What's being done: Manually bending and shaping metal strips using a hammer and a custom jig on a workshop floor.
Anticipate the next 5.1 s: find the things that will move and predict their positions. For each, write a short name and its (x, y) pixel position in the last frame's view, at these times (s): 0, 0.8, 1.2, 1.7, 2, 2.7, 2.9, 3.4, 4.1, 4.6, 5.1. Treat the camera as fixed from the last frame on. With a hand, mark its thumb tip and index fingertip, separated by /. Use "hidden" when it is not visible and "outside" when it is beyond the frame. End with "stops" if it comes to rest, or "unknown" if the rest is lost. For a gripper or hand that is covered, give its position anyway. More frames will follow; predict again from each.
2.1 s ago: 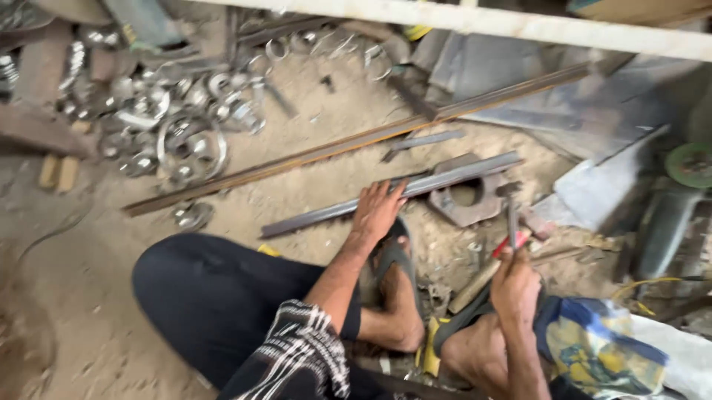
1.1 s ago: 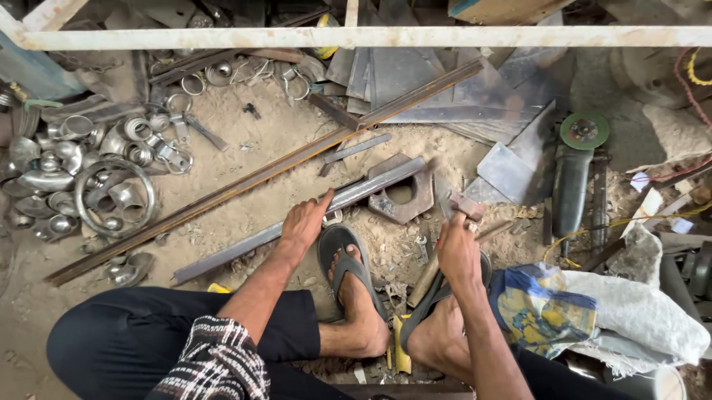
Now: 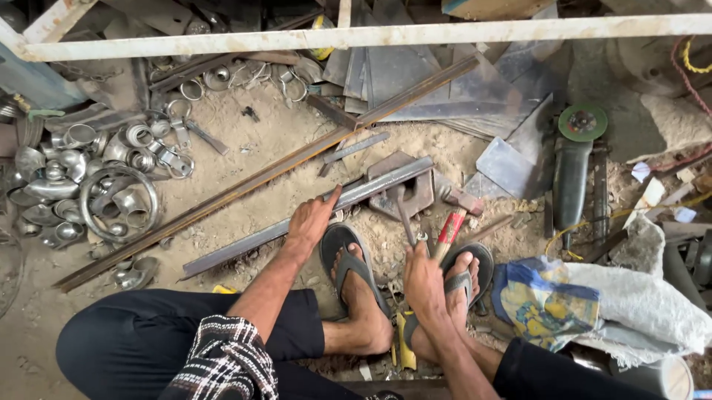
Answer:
short grey angle-iron bar: (308, 217) (325, 218) (334, 217) (335, 217) (335, 216) (340, 212) stops
small metal-handled hammer: (408, 231) (440, 214) (439, 218) (439, 217) (440, 217) (443, 217) (432, 212) (446, 229) stops
left hand: (317, 211)/(338, 187) (331, 215)/(352, 191) (340, 223)/(347, 188) (335, 217)/(343, 198) (332, 215)/(342, 199) (340, 216)/(342, 178) (352, 216)/(327, 173) (361, 155)/(344, 136) (353, 141)/(340, 130) unknown
right hand: (409, 251)/(418, 245) (438, 234)/(450, 230) (436, 236)/(447, 236) (437, 237)/(447, 237) (437, 237)/(447, 236) (433, 230)/(457, 225) (421, 237)/(426, 236) (327, 369)/(337, 349) (373, 305)/(355, 310) (504, 138)/(507, 125) (508, 153)/(512, 149)

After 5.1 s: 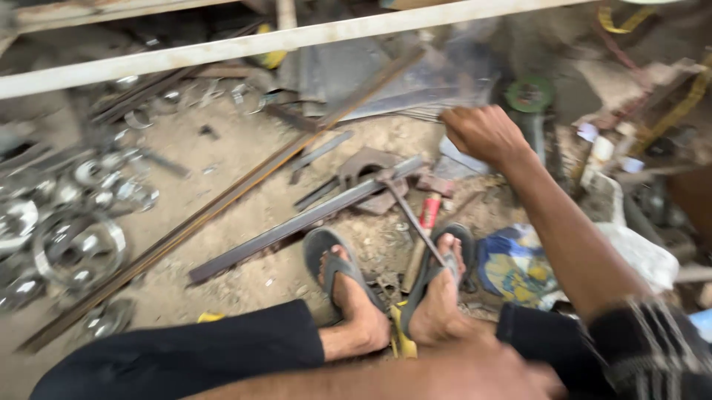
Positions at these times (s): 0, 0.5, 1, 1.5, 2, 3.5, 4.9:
right hand: (449, 130)/(451, 125) (330, 176)/(329, 170) (406, 219)/(410, 206) (399, 238)/(411, 200) (399, 253)/(411, 211) (402, 251)/(403, 216) (408, 242)/(421, 214)

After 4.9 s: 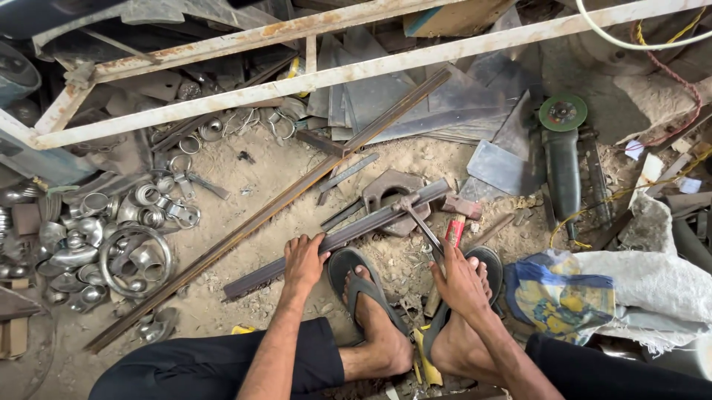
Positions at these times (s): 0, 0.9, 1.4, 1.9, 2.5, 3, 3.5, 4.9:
short grey angle-iron bar: (337, 239) (311, 252) hidden hidden (313, 236) (300, 247) (302, 252) (307, 249)
small metal-handled hammer: (428, 234) (438, 229) (444, 226) (442, 227) (439, 228) (440, 223) (448, 224) (499, 186)
right hand: (431, 264)/(446, 236) (460, 270)/(464, 255) (452, 253)/(460, 258) (448, 253)/(458, 247) (443, 248)/(451, 251) (445, 250)/(452, 240) (452, 245)/(456, 244) (490, 216)/(477, 228)

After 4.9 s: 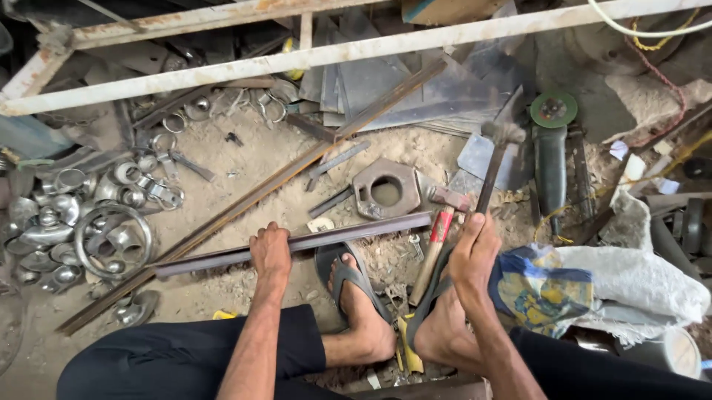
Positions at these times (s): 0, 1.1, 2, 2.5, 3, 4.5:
short grey angle-iron bar: (293, 244) (325, 246) (343, 237) (343, 235) (343, 233) (335, 243)
small metal-handled hammer: (487, 187) (428, 240) stops
left hand: (280, 244)/(284, 243) (324, 255)/(318, 228) (338, 256)/(331, 234) unknown
right hand: (477, 217)/(464, 228) (436, 270)/(443, 263) (437, 261)/(447, 256) (445, 270)/(455, 279) (432, 273)/(450, 261) (435, 266)/(447, 259)

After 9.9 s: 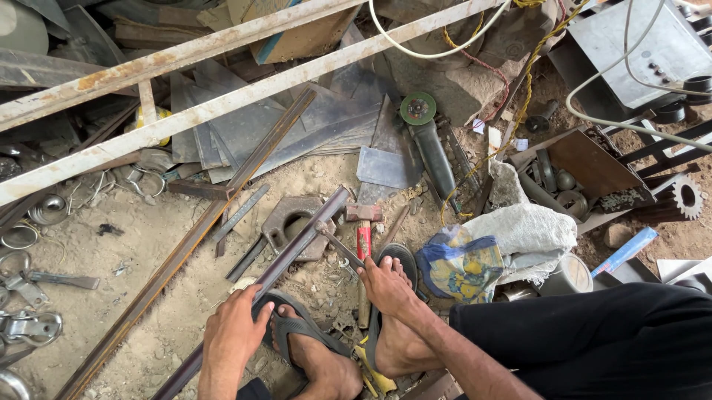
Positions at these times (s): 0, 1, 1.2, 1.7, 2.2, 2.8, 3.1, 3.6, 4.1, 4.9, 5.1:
short grey angle-iron bar: (253, 298) (254, 294) (255, 294) (255, 293) (264, 286) (270, 273) (267, 275) (267, 277) (267, 263) (250, 302) (245, 304)
small metal-handled hammer: (347, 253) (348, 252) (348, 253) (348, 251) (351, 253) (348, 253) (346, 252) (347, 257) (345, 251) (358, 246) (363, 222)
left hand: (269, 306)/(255, 290) (270, 303)/(256, 286) (270, 302)/(256, 286) (271, 304)/(257, 287) (271, 301)/(258, 283) (260, 305)/(249, 285) (260, 307)/(249, 287) (256, 308)/(244, 288) (269, 296)/(268, 277) (271, 310)/(256, 293) (270, 314)/(254, 295)
right hand: (361, 272)/(369, 259) (362, 270)/(370, 261) (362, 270)/(370, 260) (362, 269)/(371, 258) (364, 270)/(372, 256) (363, 271)/(372, 263) (361, 271)/(369, 262) (360, 273)/(368, 260) (360, 273)/(370, 261) (373, 265)/(377, 259) (374, 244)/(379, 247)

